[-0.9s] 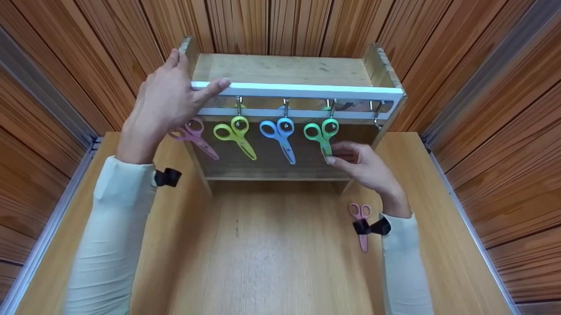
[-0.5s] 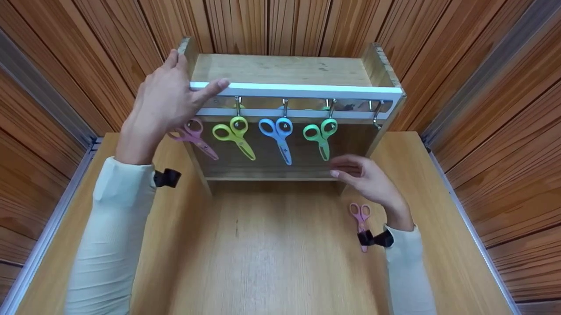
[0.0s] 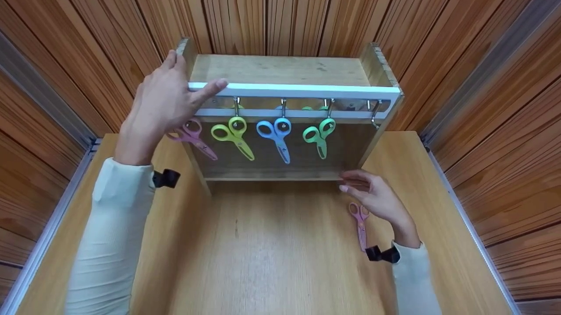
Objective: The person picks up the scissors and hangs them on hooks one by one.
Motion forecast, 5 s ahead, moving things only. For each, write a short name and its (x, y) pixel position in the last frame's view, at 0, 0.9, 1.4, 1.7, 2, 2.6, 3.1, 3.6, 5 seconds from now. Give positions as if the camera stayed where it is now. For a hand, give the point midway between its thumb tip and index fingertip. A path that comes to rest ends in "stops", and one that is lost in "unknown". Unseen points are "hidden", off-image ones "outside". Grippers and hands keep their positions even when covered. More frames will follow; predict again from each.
pink scissors: (360, 221) (360, 221) (360, 221) (360, 221) (360, 220) (361, 221) (361, 223) (362, 224) (363, 185)
right hand: (345, 184) (368, 208) (361, 213) (363, 213) (364, 214) (365, 213) (363, 222) (364, 225) (356, 187)

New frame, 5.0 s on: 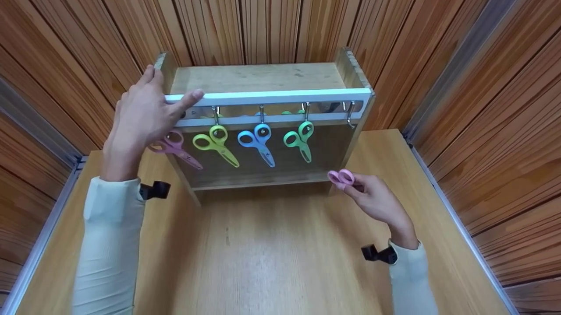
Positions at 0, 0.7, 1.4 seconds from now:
pink scissors: (345, 184) (345, 156) (344, 143)
right hand: (340, 186) (338, 153) (338, 138)

